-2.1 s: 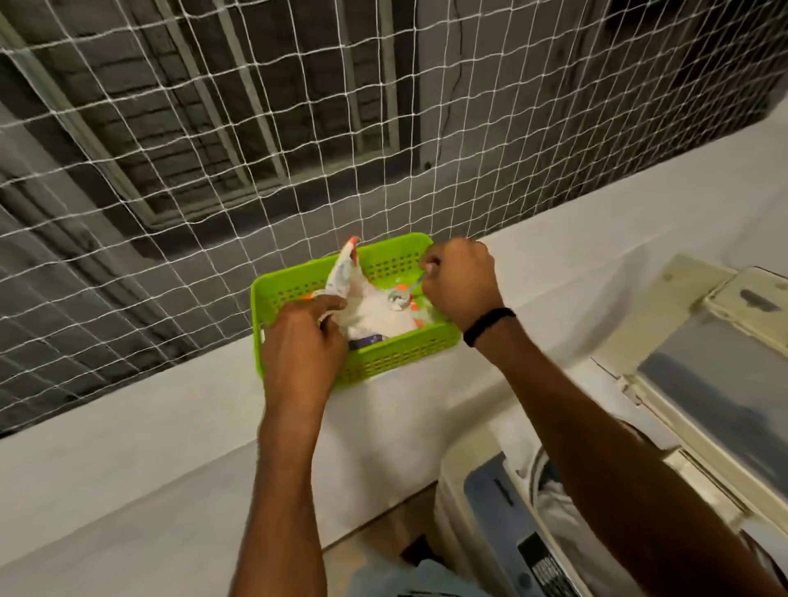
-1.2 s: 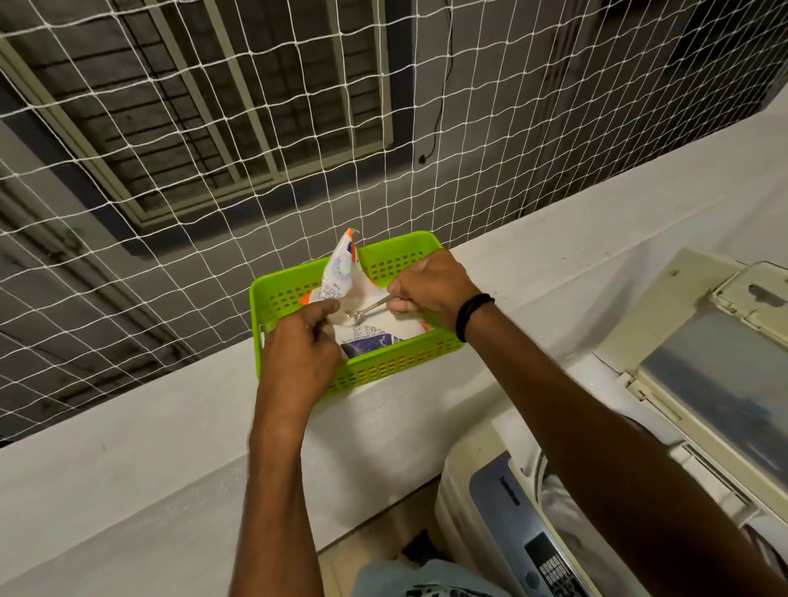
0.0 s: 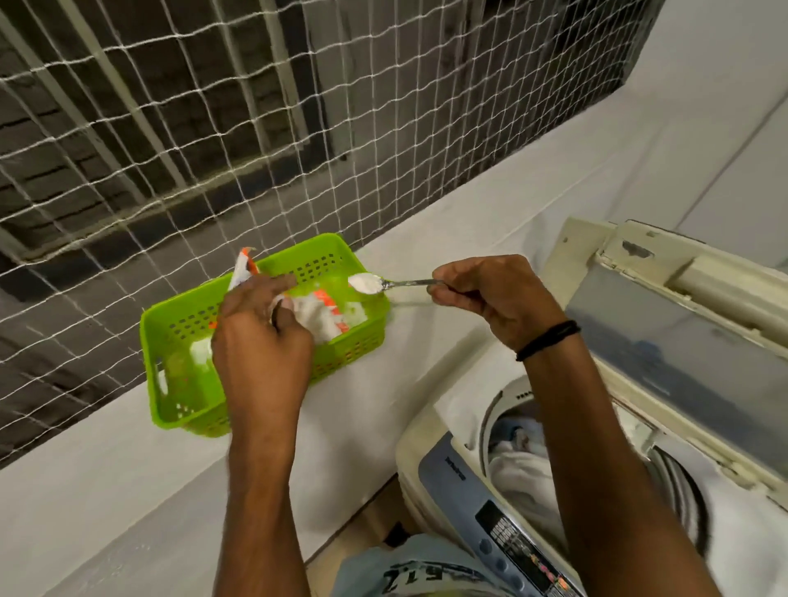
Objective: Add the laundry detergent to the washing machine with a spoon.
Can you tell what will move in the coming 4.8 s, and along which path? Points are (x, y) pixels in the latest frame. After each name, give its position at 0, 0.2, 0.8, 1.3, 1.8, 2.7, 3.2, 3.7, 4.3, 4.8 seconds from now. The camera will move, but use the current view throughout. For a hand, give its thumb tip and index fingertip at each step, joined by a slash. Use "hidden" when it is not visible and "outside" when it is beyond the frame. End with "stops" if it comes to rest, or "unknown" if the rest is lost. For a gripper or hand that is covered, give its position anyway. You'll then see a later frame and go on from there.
metal spoon: (396, 284) (451, 284) (659, 392) (636, 433) (643, 428) (503, 286) (323, 293) (294, 313) (273, 319) (273, 318)
white and orange detergent packet: (308, 314) (308, 314) (308, 314) (308, 314) (308, 314) (308, 314) (308, 314) (240, 326) (244, 324) (256, 328)
left hand: (282, 307)/(292, 276) (358, 283)/(372, 256) (557, 351)/(575, 341) (576, 428)/(590, 410) (578, 428)/(593, 413) (456, 280)/(459, 253) (219, 332)/(237, 311) (228, 350)/(233, 318) (229, 351)/(234, 312) (233, 335)/(223, 317)
right hand: (454, 287)/(441, 283) (510, 296)/(496, 288) (703, 440)/(697, 423) (651, 463)/(647, 440) (663, 457)/(658, 440) (566, 311)/(553, 298) (365, 270)/(355, 269) (321, 295)/(318, 296) (284, 309)/(285, 311) (310, 296)/(302, 303)

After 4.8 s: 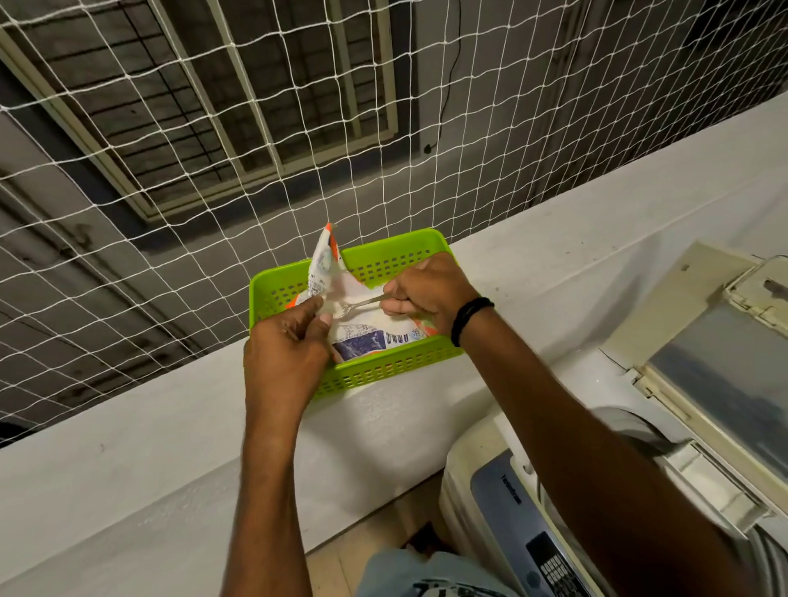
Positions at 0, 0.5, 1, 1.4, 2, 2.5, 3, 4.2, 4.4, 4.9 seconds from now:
metal spoon: (361, 304) (387, 314) (386, 302) (388, 300) (437, 288) (659, 350) outside (742, 498) (757, 502) (696, 441)
left hand: (325, 315)/(317, 296) (330, 332)/(321, 312) (326, 343)/(327, 311) (329, 339)/(323, 310) (330, 286)/(323, 265) (554, 310)/(566, 293) (687, 444)/(706, 429) (664, 484)/(674, 448) (663, 473)/(670, 435) (663, 412)/(663, 377)
right hand: (399, 288)/(390, 294) (409, 274)/(420, 282) (418, 278)/(418, 288) (426, 281)/(427, 287) (504, 292)/(487, 289) (735, 390)/(719, 374) outside (760, 544)/(748, 507) (769, 550)/(767, 518) (737, 486)/(728, 475)

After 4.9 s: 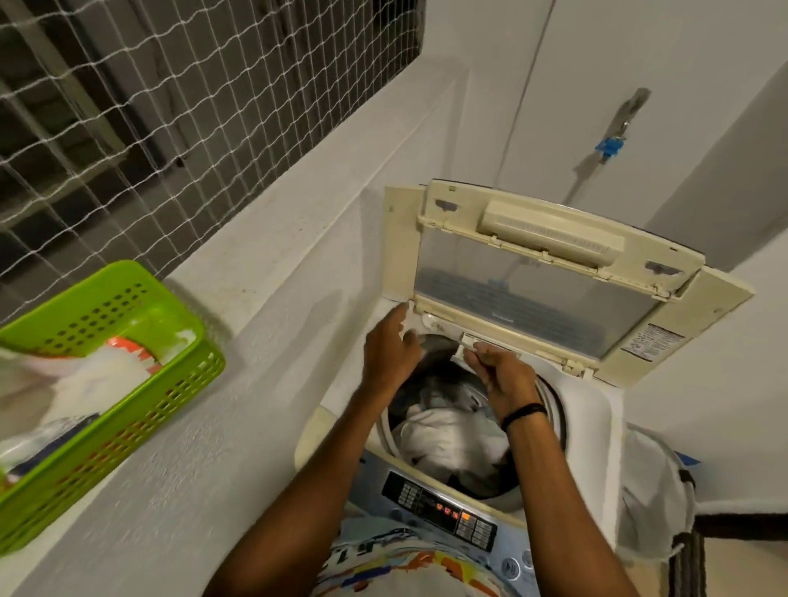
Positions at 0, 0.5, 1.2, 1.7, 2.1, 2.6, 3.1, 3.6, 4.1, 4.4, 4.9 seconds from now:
metal spoon: (448, 336) (235, 294) (115, 353) (83, 396) (91, 367) (84, 346) (209, 296) (439, 294) (505, 352) (497, 354) (494, 353)
white and orange detergent packet: (64, 400) (64, 400) (64, 400) (62, 394) (54, 397) (48, 386) (48, 386) (48, 386) (48, 386) hidden hidden
left hand: (414, 329)/(406, 302) (125, 353)/(108, 319) outside/(23, 450) outside/(20, 448) outside/(20, 457) outside (52, 366)/(31, 329) (332, 296)/(332, 267) (452, 357)/(450, 340) (461, 367)/(460, 354) (463, 367)/(469, 350)
right hand: (478, 354)/(474, 348) (303, 299)/(290, 292) (102, 289)/(113, 281) (105, 354)/(94, 368) (113, 302)/(125, 313) (172, 309)/(151, 313) (277, 277)/(261, 277) (485, 302)/(478, 296) (524, 366)/(521, 361) (515, 380)/(511, 362) (510, 388)/(505, 362)

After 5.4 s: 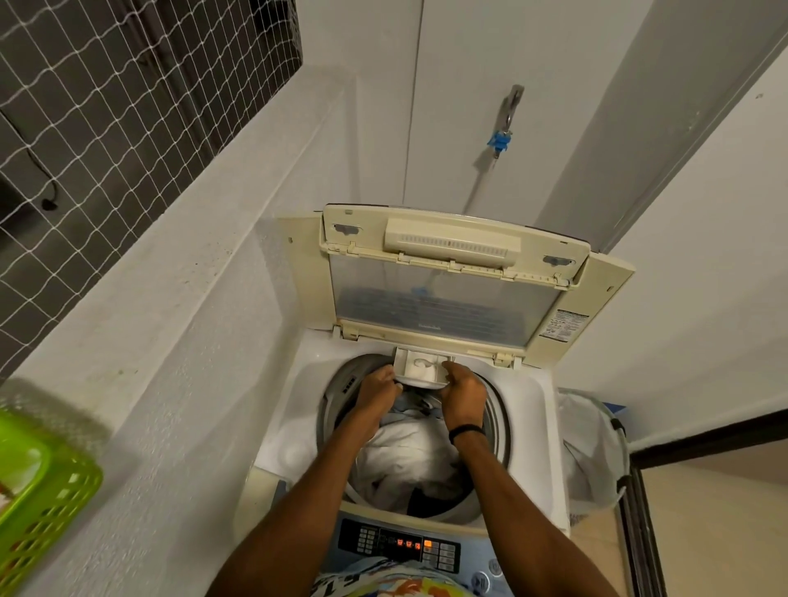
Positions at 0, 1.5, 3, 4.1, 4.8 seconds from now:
metal spoon: (432, 363) (440, 371) (432, 372) (437, 378) (426, 378)
left hand: (398, 390)/(398, 381) (403, 389)/(403, 376) (401, 391)/(401, 373) (401, 397)/(408, 385) (383, 387)/(371, 362)
right hand: (450, 387)/(444, 365) (453, 406)/(447, 382) (453, 411)/(445, 383) (455, 419)/(451, 399) (445, 401)/(446, 392)

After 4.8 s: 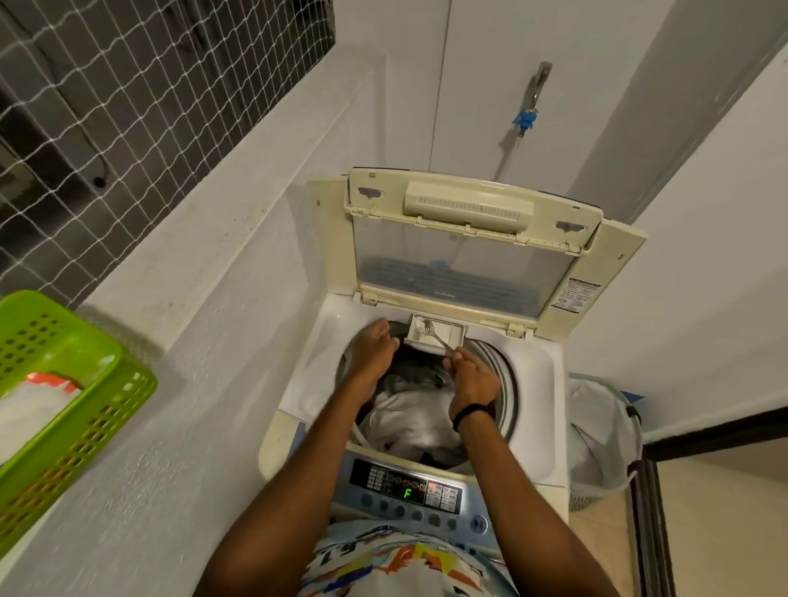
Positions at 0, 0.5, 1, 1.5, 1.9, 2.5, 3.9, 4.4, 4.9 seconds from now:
metal spoon: (438, 338) (321, 322) outside outside outside outside (462, 331) (456, 332) (445, 330)
white and orange detergent packet: (32, 409) (32, 409) (32, 409) outside outside outside stops
left hand: (397, 340)/(387, 320) (215, 337)/(192, 300) outside outside outside outside (405, 356)/(408, 339) (419, 365)/(416, 341) (415, 363)/(416, 339)
right hand: (455, 360)/(456, 352) (368, 341)/(364, 332) (87, 323)/(73, 335) outside/(24, 368) outside/(7, 388) (82, 340)/(57, 345) (482, 347)/(479, 342) (472, 353)/(464, 336) (465, 356)/(456, 337)

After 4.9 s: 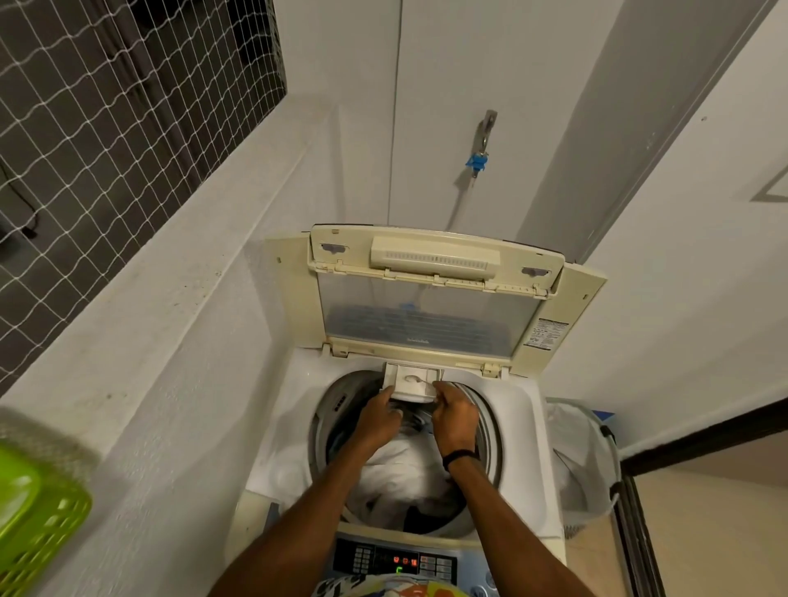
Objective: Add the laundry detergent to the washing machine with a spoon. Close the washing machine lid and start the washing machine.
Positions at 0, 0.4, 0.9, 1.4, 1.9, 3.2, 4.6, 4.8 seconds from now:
metal spoon: (422, 382) (430, 386) (426, 378) (351, 364) outside outside hidden hidden
left hand: (394, 417)/(392, 390) (396, 416)/(389, 388) (391, 409)/(386, 387) (293, 372)/(282, 348) outside outside (397, 393)/(399, 392) (398, 391)/(399, 388)
right hand: (445, 406)/(434, 387) (446, 408)/(436, 390) (449, 389)/(443, 380) (391, 373)/(390, 364) (46, 426)/(27, 429) outside (420, 389)/(426, 388) (422, 383)/(425, 383)

